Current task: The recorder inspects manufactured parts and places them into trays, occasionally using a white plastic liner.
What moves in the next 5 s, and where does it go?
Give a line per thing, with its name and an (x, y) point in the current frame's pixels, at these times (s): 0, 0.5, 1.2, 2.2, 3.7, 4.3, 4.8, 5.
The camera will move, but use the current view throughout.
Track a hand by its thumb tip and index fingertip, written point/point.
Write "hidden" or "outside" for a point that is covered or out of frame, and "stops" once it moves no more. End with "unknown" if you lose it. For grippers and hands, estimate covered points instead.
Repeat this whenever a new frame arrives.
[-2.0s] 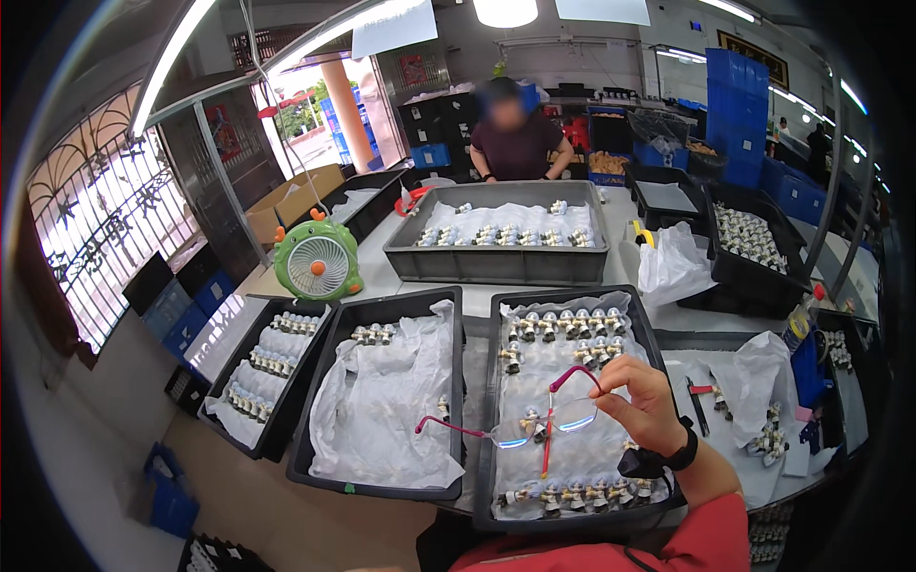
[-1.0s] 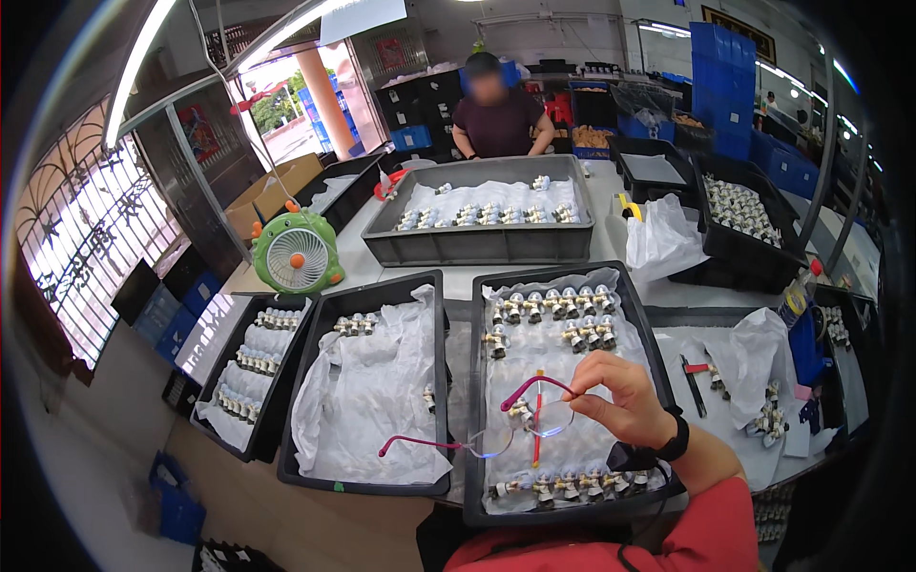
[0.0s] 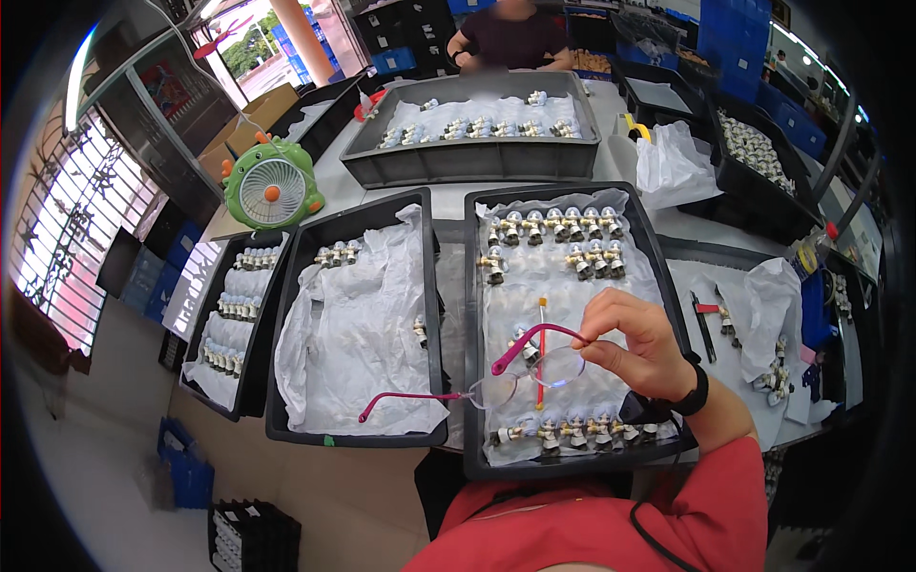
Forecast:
pink-framed eyeglasses: (524, 376) (531, 369) (591, 431) outside hidden hidden hidden hidden
left hand: outside/(399, 569) (404, 541)/(402, 531) (450, 486)/(439, 431) outside outside outside (495, 301)/(507, 297) (510, 308)/(522, 306)
right hand: (585, 353)/(586, 342) (590, 352)/(592, 340) (712, 417)/(723, 389) unknown

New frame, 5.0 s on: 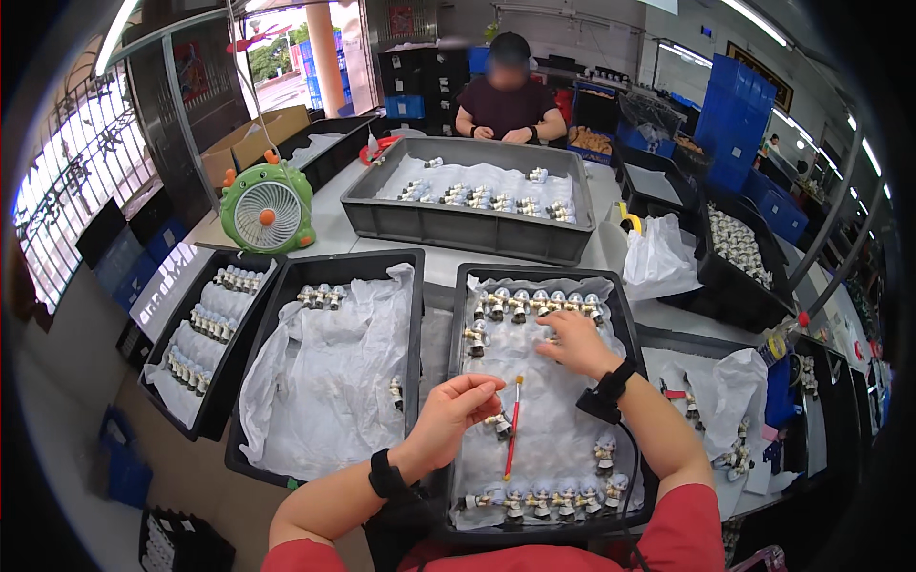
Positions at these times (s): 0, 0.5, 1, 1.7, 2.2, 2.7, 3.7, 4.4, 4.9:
small white and gold figurine: (560, 358) (555, 344) (486, 377) (476, 377) (486, 376) (488, 377) (514, 400) (454, 402) (465, 394)
small flat red strip: (674, 393) (674, 393) (674, 393) (674, 393) (674, 393) (674, 393) hidden (513, 410) (518, 418)
left hand: (489, 384)/(500, 383) (497, 398)/(506, 397) (480, 363)/(484, 348) (474, 371)/(489, 363) (490, 387)/(498, 366) (499, 399)/(502, 371) (483, 373)/(493, 358) (490, 382)/(504, 372) (494, 385)/(510, 380)
right hand: (541, 350)/(541, 324) (557, 368)/(550, 330) (511, 383)/(509, 310) (500, 415)/(494, 347) (505, 409)/(499, 351) (499, 413)/(492, 359) (676, 370)/(678, 366) (520, 415)/(518, 405) (524, 415)/(524, 409)

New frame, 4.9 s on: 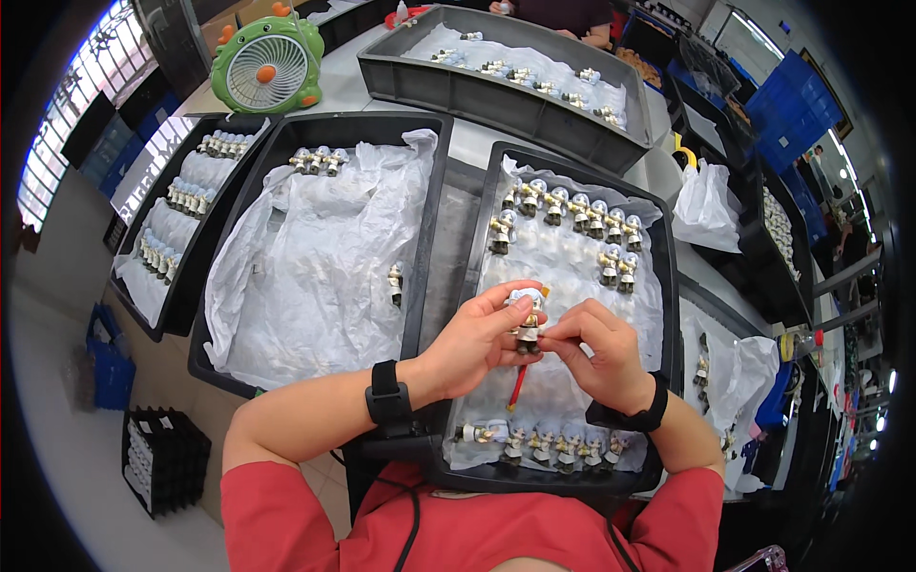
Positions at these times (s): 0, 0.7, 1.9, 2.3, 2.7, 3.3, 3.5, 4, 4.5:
small white and gold figurine: (528, 320) (529, 328) (522, 321) (523, 325) (521, 308) (512, 300) (514, 298) (517, 308) (529, 325)
small flat red strip: (544, 340) hidden hidden (552, 360) (561, 357) stops
left hand: (527, 295)/(542, 290) (533, 308)/(545, 298) (519, 301)/(532, 292) (517, 303)/(532, 294) (511, 281)/(533, 281) (496, 267)/(521, 274) (498, 267)/(523, 271) (505, 280)/(527, 279) (532, 314)/(537, 284)
right hand: (552, 338)/(555, 332) (549, 349)/(554, 344) (549, 358)/(566, 344) (548, 346)/(563, 338) (563, 314)/(569, 309) (481, 433)/(457, 408) (487, 425)/(470, 406) (509, 393)/(499, 380) (529, 371)/(544, 273)

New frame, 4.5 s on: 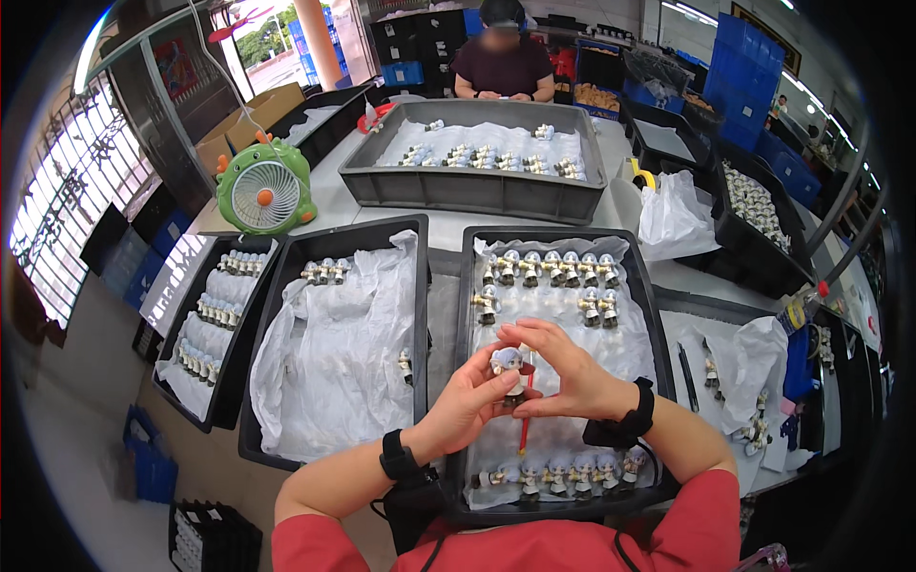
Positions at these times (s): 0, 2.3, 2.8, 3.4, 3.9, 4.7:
small white and gold figurine: (508, 375) hidden (356, 259) (357, 269) stops
small white and gold figurine: (590, 306) (590, 306) (590, 306) (588, 304) (586, 302) (516, 330)
left hand: (510, 366)/(516, 340) (360, 258)/(350, 253) (365, 263)/(354, 257) (380, 282)/(374, 275) (403, 293)/(412, 269) (486, 331)/(486, 307)
right hand: (522, 413)/(509, 331) (534, 366)/(535, 304) (538, 361)/(534, 308) (566, 303)/(562, 274) (597, 317)/(589, 284) (531, 356)/(525, 279)

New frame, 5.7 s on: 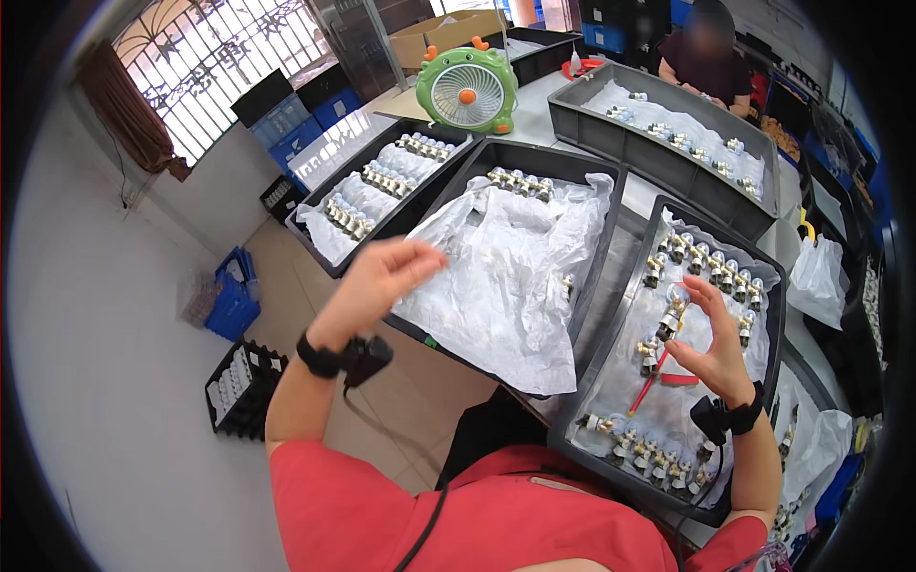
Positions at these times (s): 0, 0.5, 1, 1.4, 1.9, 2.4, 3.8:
small white and gold figurine: (673, 313) (668, 316) (663, 324) (661, 328) (680, 317) (671, 318) (679, 310)
black tray with green tape mark: (498, 267) (506, 261) (527, 240) stops
left hand: (442, 266)/(452, 264) (521, 399)/(528, 378) (507, 341)/(503, 327) (537, 304)/(534, 298) (656, 369)/(669, 66) (307, 328)/(269, 97) (813, 262)/outside
right hand: (676, 346)/(692, 279) (670, 349)/(687, 280) (665, 358)/(678, 287) (664, 362)/(678, 290) (676, 351)/(695, 279) stops

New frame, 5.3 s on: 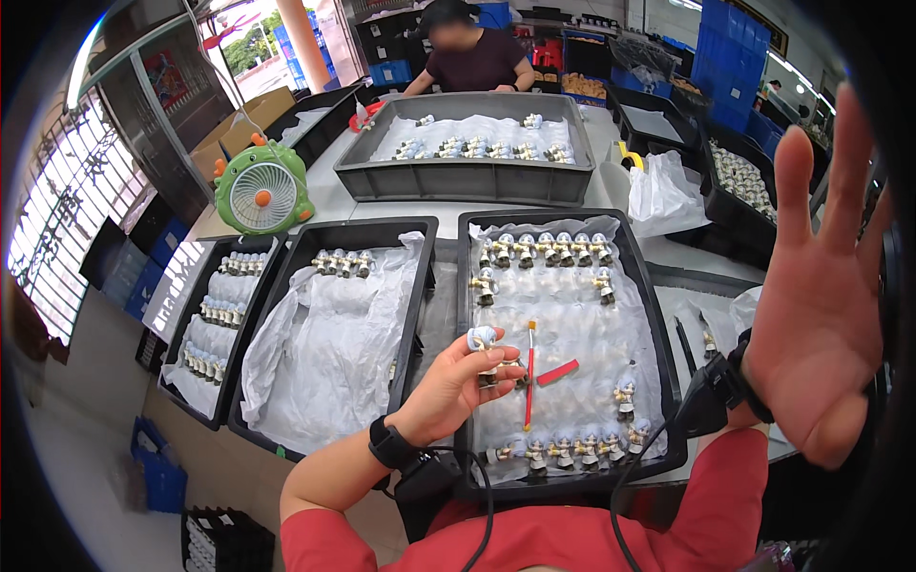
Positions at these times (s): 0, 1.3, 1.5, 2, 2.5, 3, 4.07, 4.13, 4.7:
small white and gold figurine: (485, 355) (491, 357) (492, 352) (497, 345) (499, 344) (500, 351) (380, 213) (393, 203) (373, 238)
left hand: (497, 353)/(503, 334) (494, 355)/(505, 338) (486, 347)/(497, 333) (480, 338)/(499, 324) (478, 337)/(493, 322) (477, 331)/(510, 323) (394, 228)/(358, 173) (400, 214)/(373, 170) (362, 227)/(372, 218)

